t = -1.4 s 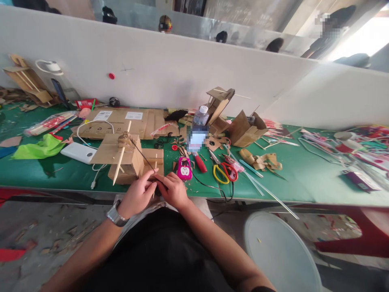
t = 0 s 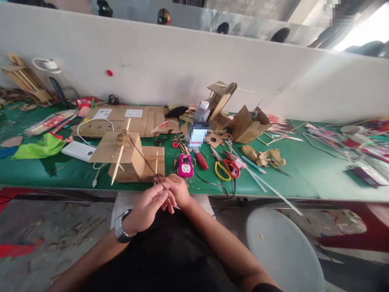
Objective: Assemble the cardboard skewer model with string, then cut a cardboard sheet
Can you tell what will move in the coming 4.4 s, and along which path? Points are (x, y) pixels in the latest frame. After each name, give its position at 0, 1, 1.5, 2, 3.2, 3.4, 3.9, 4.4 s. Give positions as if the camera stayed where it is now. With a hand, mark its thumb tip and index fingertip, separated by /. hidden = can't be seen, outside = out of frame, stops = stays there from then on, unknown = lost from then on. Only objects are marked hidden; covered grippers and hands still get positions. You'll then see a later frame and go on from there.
dark string: (149, 166) (143, 175) (138, 181) (143, 178) (145, 177) (146, 176) (147, 174) (147, 173)
left hand: (168, 190)/(176, 191) (151, 185)/(155, 190) (108, 180)/(110, 180) (134, 183)/(135, 180) (146, 184)/(147, 183) (148, 184)/(148, 183) (150, 183)/(151, 180) (152, 183)/(153, 179)
right hand: (156, 189)/(154, 178) (154, 193)/(149, 193) (178, 188)/(173, 189) (180, 178)/(178, 179) (180, 188)/(178, 183) (172, 188)/(169, 182) (161, 193)/(159, 183) (162, 190)/(159, 180)

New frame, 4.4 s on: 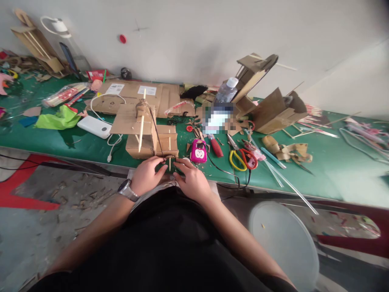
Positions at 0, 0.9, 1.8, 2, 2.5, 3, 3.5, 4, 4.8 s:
cardboard model with wooden skewers: (144, 134) (145, 134) (143, 134) (143, 134) (143, 134) (142, 135) (142, 134) (143, 129) (169, 127)
dark string: (162, 154) (158, 153) (156, 152) (155, 152) (155, 152) (154, 152) (153, 150) (160, 141) hidden
left hand: (166, 165)/(167, 161) (162, 165)/(159, 165) (163, 167)/(159, 169) (164, 165)/(163, 163) (164, 164)/(167, 159) (164, 166)/(165, 166) (140, 156)/(132, 151) (146, 157)/(145, 160) (175, 176)/(178, 184)
right hand: (176, 173)/(172, 163) (174, 170)/(176, 161) (173, 170)/(174, 159) (171, 173)/(171, 160) (169, 176)/(168, 162) (170, 177)/(168, 166) (179, 169)/(175, 162) (191, 179)/(186, 176) (218, 174)/(217, 166)

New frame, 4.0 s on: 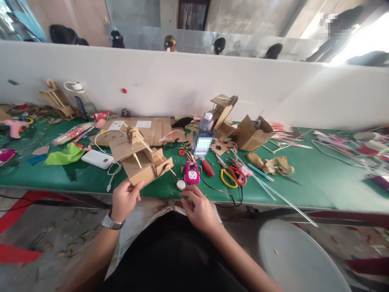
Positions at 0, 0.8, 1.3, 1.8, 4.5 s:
cardboard model with wooden skewers: (139, 157) (164, 156) (175, 160) (197, 174) hidden
left hand: (142, 183)/(141, 185) (167, 197)/(170, 204) (174, 199)/(179, 202) (178, 205)/(184, 208) unknown
right hand: (184, 199)/(180, 197) (203, 190)/(201, 184) (187, 194)/(186, 179) (188, 207)/(202, 178) unknown

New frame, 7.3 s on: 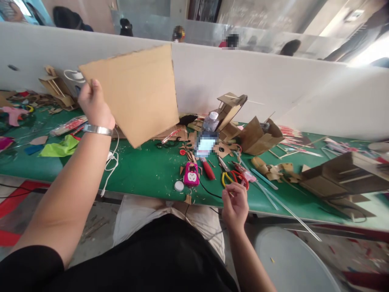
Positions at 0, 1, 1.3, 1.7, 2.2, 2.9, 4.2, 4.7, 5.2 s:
printed cardboard sheet with taped edges: hidden (150, 164) (150, 164) (153, 167) (164, 167) (170, 164) (171, 168) (169, 165) (172, 169)
strip of brown packing tape: hidden (152, 199) (145, 195) (144, 194) (157, 205) (161, 204) (163, 206) (159, 207) (157, 212)
right hand: (224, 190)/(225, 188) (166, 185)/(166, 182) (166, 185)/(166, 184) (169, 193)/(171, 185) (194, 200)/(192, 189) (201, 200)/(199, 189) (201, 201)/(198, 192) (197, 204)/(194, 193) (192, 215)/(193, 200)

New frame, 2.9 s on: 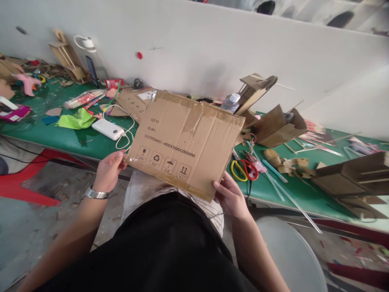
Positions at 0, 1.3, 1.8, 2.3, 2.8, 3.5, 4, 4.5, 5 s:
printed cardboard sheet with taped edges: (185, 144) (184, 149) (184, 146) (186, 150) (169, 154) (156, 159) (133, 142) (142, 153) (141, 154)
strip of brown packing tape: (173, 181) (175, 184) (172, 183) (170, 188) (168, 198) (169, 192) (175, 151) (177, 159) (176, 159)
left hand: (123, 153)/(125, 153) (129, 160)/(128, 161) (130, 161)/(130, 164) (129, 163)/(132, 164) (141, 170)/(141, 169) (130, 180)/(130, 181) (158, 176)/(158, 193) (169, 187)/(165, 202) (168, 187)/(164, 202)
right hand: (214, 181)/(211, 172) (214, 182)/(210, 174) (210, 184)/(207, 174) (204, 193)/(205, 181) (197, 194)/(195, 180) (217, 153)/(219, 147) (165, 194)/(164, 183) (171, 189)/(168, 192) (171, 187)/(171, 191)

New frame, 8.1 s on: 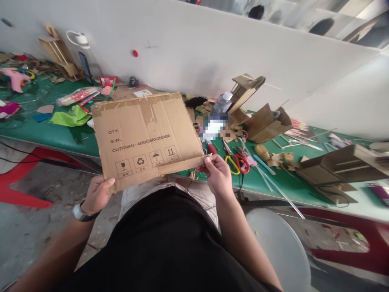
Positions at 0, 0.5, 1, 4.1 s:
printed cardboard sheet with taped edges: (147, 138) (145, 149) (125, 139) (134, 144)
strip of brown packing tape: (179, 166) (174, 166) (170, 157) (259, 171)
right hand: (205, 157)/(207, 163) (199, 158)/(199, 163) (168, 175)/(168, 164) (262, 170)/(268, 169)

